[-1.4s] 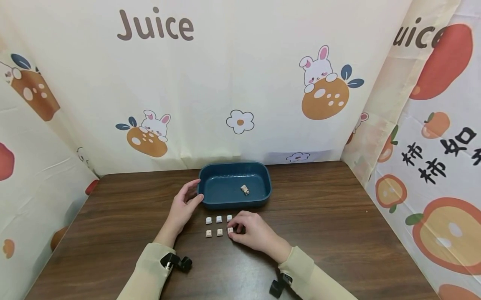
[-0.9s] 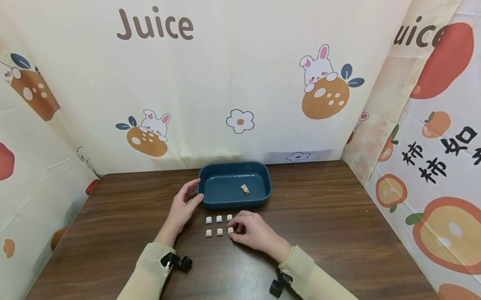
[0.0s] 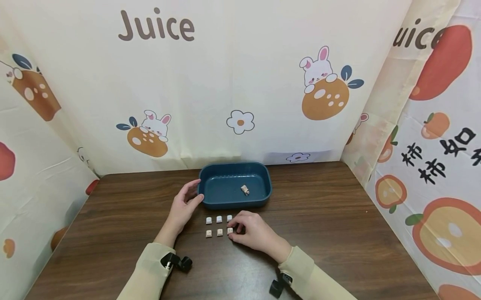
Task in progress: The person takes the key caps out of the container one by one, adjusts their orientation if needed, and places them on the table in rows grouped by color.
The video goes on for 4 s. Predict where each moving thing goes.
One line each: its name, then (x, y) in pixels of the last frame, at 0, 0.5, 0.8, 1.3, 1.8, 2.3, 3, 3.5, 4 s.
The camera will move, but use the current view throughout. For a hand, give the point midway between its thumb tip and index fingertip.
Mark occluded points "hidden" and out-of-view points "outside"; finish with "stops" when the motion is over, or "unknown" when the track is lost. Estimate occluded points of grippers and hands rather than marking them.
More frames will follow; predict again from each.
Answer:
pale pink keycap: (244, 188) (244, 188) (244, 188) (244, 188) (244, 188) (243, 188) (239, 185) stops
right hand: (228, 234) (231, 222) (233, 212) (236, 190) (238, 184) (238, 187) (237, 187) stops

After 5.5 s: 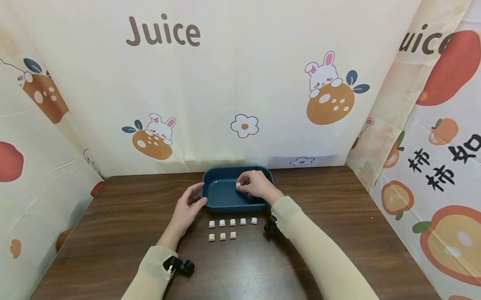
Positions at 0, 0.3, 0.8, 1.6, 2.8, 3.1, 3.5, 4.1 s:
pale pink keycap: (238, 185) (238, 184) (237, 182) (242, 191) (244, 220) (243, 228) (244, 232) (244, 234)
right hand: (237, 187) (236, 185) (235, 183) (241, 193) (242, 225) (242, 231) (242, 235) (243, 237)

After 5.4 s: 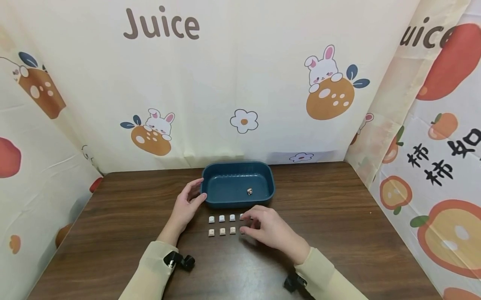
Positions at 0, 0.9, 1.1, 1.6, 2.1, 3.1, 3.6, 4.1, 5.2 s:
pale pink keycap: (250, 192) hidden hidden hidden (238, 189) (239, 188) (238, 186) (235, 182) (235, 178)
right hand: (241, 226) (242, 185) (243, 185) (239, 191) (233, 191) (236, 192) (234, 189) (232, 184) (232, 182)

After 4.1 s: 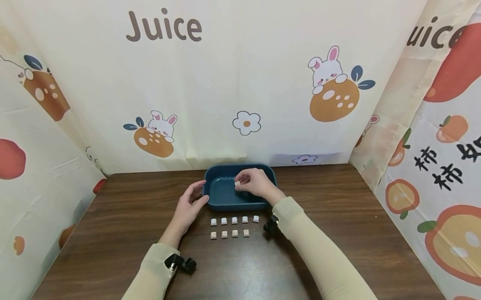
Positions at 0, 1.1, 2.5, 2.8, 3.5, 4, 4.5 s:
pale pink keycap: (238, 184) (237, 180) (250, 210) (251, 220) (257, 226) (257, 230) (258, 230)
right hand: (235, 186) (235, 184) (248, 215) (250, 223) (256, 229) (256, 234) (257, 234)

